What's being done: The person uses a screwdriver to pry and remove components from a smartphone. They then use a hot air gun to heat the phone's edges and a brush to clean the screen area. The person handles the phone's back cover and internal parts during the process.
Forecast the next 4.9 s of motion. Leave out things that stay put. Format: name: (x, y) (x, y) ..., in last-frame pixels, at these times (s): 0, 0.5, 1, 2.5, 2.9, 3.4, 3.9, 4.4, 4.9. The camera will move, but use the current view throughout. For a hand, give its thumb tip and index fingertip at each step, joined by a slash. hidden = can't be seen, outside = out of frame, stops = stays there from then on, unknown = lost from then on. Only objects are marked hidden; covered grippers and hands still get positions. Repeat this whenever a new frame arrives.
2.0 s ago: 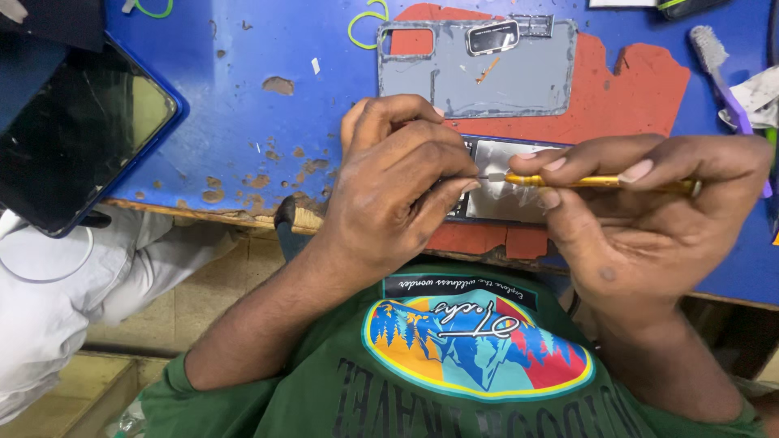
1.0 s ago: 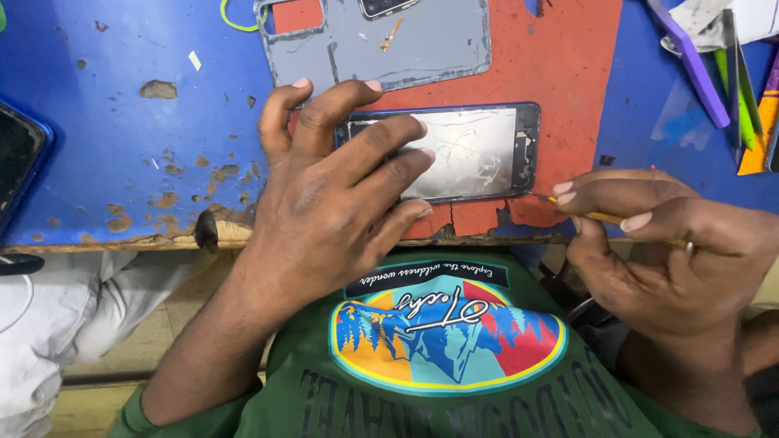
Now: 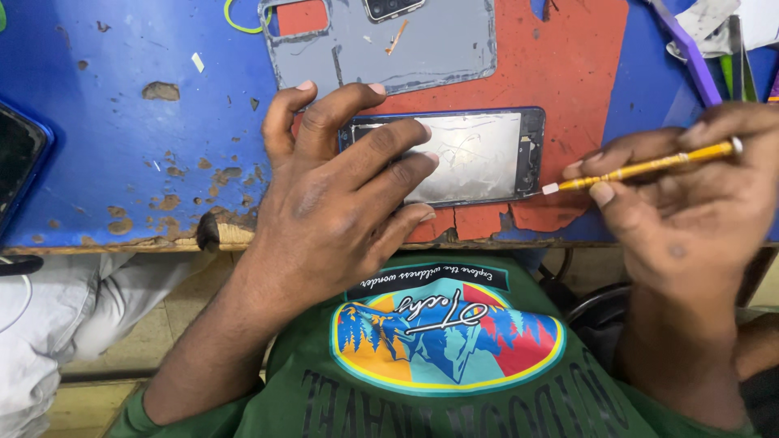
gold precision screwdriver: (635, 170) (618, 171) (615, 171) (582, 212) (585, 208) (588, 219) (570, 213) (527, 12) (507, 95)
opened blue smartphone: (443, 157) (447, 155) (446, 155) (440, 159) (446, 158) (451, 161) (453, 164) (427, 171) (407, 181)
left hand: (426, 215)/(425, 165) (427, 215)/(427, 165) (427, 214)/(426, 166) (424, 215)/(424, 167) (423, 214)/(424, 167) (426, 216)/(429, 168) (426, 222)/(427, 170) (366, 167)/(361, 137) (378, 175)/(353, 132)
right hand: (604, 179)/(681, 154) (593, 177)/(664, 150) (593, 177)/(664, 150) (556, 210)/(589, 214) (555, 207)/(603, 213) (557, 215)/(607, 172) (563, 225)/(581, 217) (507, 44)/(565, 0) (471, 104)/(561, 47)

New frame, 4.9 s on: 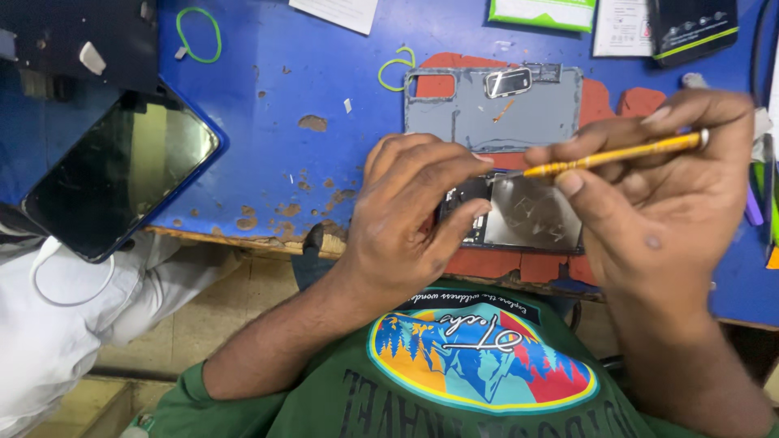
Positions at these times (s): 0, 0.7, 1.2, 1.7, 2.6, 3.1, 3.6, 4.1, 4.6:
gold precision screwdriver: (605, 158) (594, 203) (580, 212) (726, 218) (731, 189) (689, 192) (683, 176) (691, 176) (702, 207)
opened blue smartphone: (514, 213) (518, 208) (518, 212) (537, 205) (532, 203) (533, 203) (532, 203) (532, 203) (539, 208)
left hand: (483, 205)/(478, 168) (484, 204)/(477, 193) (494, 213)/(486, 192) (505, 250)/(532, 169) (504, 248)/(530, 167) (505, 250)/(532, 164) (505, 253)/(530, 168) (504, 252)/(531, 169) (509, 260)/(535, 174)
right hand: (571, 161)/(657, 130) (564, 207)/(635, 196) (551, 217)/(623, 193) (685, 216)/(767, 208) (678, 196)/(753, 173) (671, 191)/(738, 174) (668, 171)/(736, 159) (669, 182)/(744, 167) (648, 196)/(667, 195)

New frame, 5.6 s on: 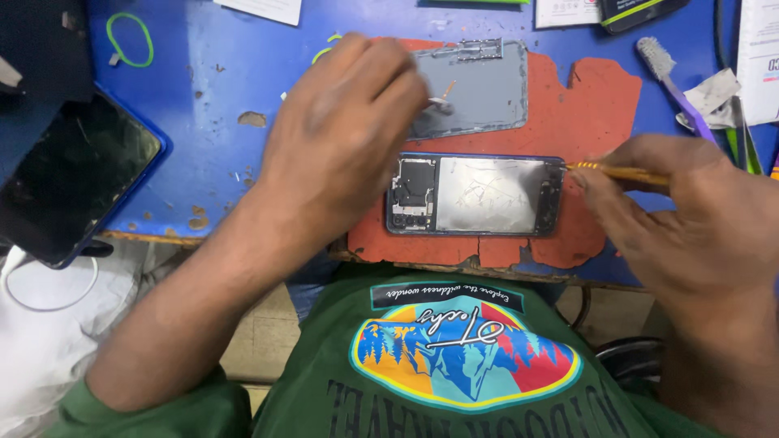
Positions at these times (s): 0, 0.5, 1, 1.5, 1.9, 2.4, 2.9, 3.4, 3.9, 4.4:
gold precision screwdriver: (635, 175) (628, 176) (626, 177) (628, 178) (630, 171) (646, 163) (522, 238) (493, 243) (521, 214) (453, 223)
small camera lens cover with silver rim: (436, 105) (408, 115) stops
left hand: (402, 112)/(403, 110) (404, 94)/(413, 82) (434, 45)/(436, 44) (393, 135)/(367, 140) (377, 187)/(357, 189) (399, 209)/(376, 202) (413, 222)/(395, 208) (393, 221)/(393, 205) (420, 265)/(394, 153) (403, 244)/(386, 142)
right hand: (579, 168)/(611, 157) (584, 172)/(606, 146) (585, 172)/(604, 150) (585, 176)/(601, 149) (581, 168)/(593, 141) (605, 164)/(612, 142) (488, 233)/(555, 210) (461, 243)/(510, 225) (485, 208)/(527, 191) (438, 221)/(472, 215)

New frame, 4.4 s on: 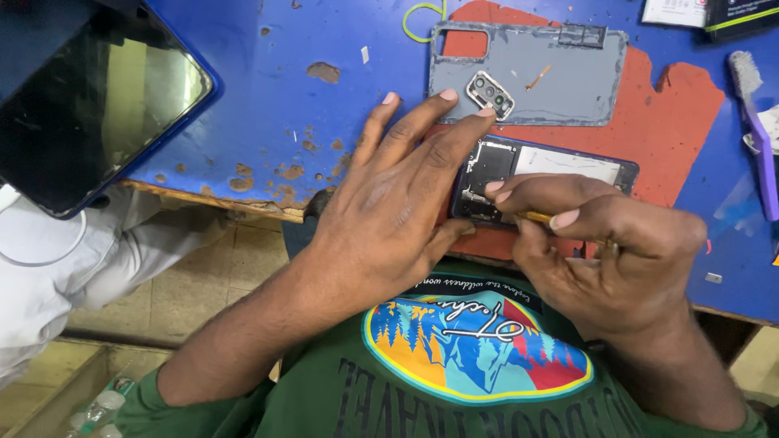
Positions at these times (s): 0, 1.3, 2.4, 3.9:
gold precision screwdriver: (542, 219) hidden (762, 49) (701, 251)
left hand: (461, 232)/(481, 121) (465, 227)/(483, 116) (472, 224)/(477, 104) (508, 221)/(550, 131)
right hand: (520, 215)/(571, 215) (479, 228)/(515, 207) (709, 72)/(761, 45) (678, 243)/(755, 252)

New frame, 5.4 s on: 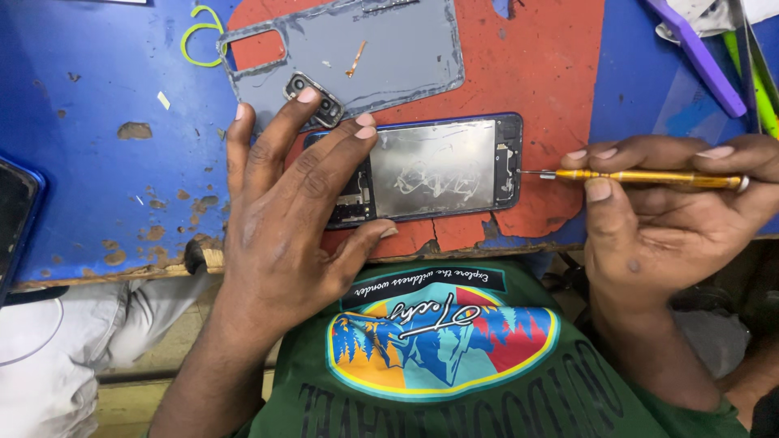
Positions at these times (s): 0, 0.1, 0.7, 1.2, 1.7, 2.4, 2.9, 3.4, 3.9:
gold precision screwdriver: (635, 178) (635, 179) (633, 178) (600, 185) (559, 194) (554, 190) (580, 197) (663, 104) (538, 60)
left hand: (394, 227)/(366, 133) (394, 228)/(366, 133) (395, 227)/(368, 132) (391, 228)/(365, 136) (386, 235)/(355, 142) (389, 233)/(349, 128) (385, 244)/(343, 141) (244, 211)/(184, 168) (273, 151)/(271, 104)
right hand: (602, 180)/(694, 171) (601, 179)/(693, 168) (599, 182)/(690, 171) (556, 193)/(583, 186) (538, 199)/(563, 190) (543, 189)/(585, 176) (548, 205)/(581, 165) (654, 128)/(663, 112) (548, 82)/(559, 84)

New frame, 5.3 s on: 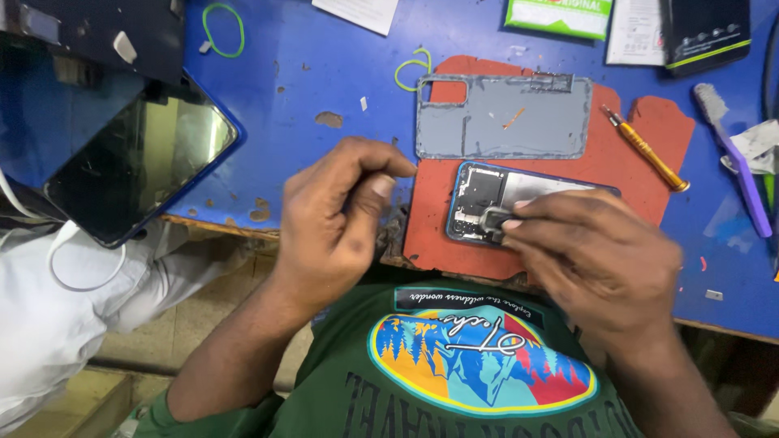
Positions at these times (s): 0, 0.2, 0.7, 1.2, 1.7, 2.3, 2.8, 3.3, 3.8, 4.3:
small camera lens cover with silver rim: (497, 221) (474, 229) (470, 226) (465, 227) (467, 226) (487, 214) stops
left hand: (389, 176)/(397, 169) (400, 191)/(407, 174) (422, 257)/(452, 224) (427, 260)/(452, 227) (429, 259)/(464, 225) (455, 242)/(482, 211) (449, 224)/(479, 203) (448, 233)/(482, 207) (434, 244)/(465, 215) (474, 247)/(489, 221)
right hand: (508, 240)/(512, 224) (490, 251)/(483, 232) (491, 244)/(473, 221) (477, 259)/(468, 229) (541, 235)/(548, 217) outside (775, 287)/outside (697, 312)/(719, 300) (690, 281)/(699, 278) (564, 190)/(556, 166)

